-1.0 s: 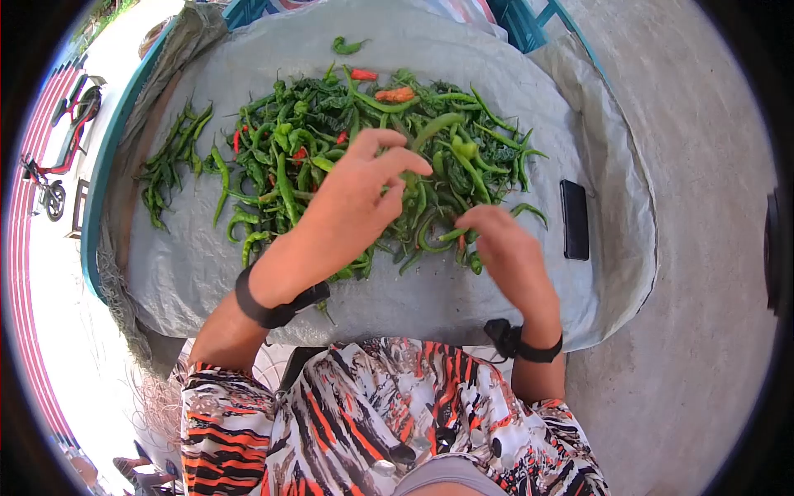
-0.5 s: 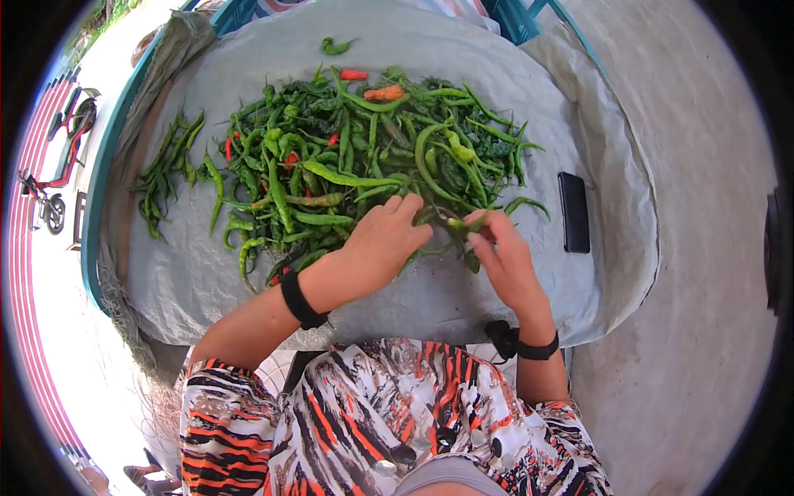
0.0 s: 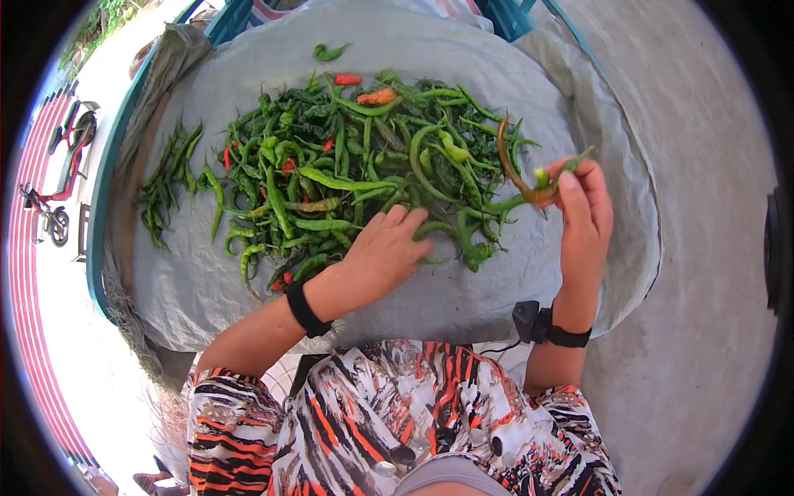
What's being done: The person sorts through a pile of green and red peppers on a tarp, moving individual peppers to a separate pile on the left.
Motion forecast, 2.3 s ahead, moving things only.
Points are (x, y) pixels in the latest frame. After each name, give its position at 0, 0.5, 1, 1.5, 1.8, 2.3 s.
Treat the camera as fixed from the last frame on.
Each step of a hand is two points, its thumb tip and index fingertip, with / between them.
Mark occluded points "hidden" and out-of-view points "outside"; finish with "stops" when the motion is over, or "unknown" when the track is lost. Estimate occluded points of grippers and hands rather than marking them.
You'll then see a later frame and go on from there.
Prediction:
brownish-green curved pepper: (514, 174) (492, 115) stops
long curled green pepper: (439, 228) (451, 225) (420, 157) stops
stubby green pepper: (478, 254) (470, 264) (494, 229) hidden hidden hidden
short dark green pepper: hidden (442, 262) (442, 262) (439, 252) (467, 268) (535, 180)
left hand: (405, 265)/(422, 250) (418, 256)/(425, 241) (406, 247)/(429, 223) (402, 271)/(403, 266) (397, 278)/(403, 270) (403, 274)/(409, 263)
right hand: (564, 177)/(555, 164) (486, 275)/(474, 257) (504, 236)/(501, 209) (444, 270)/(445, 246) (473, 274)/(466, 258) (526, 194)/(526, 171)

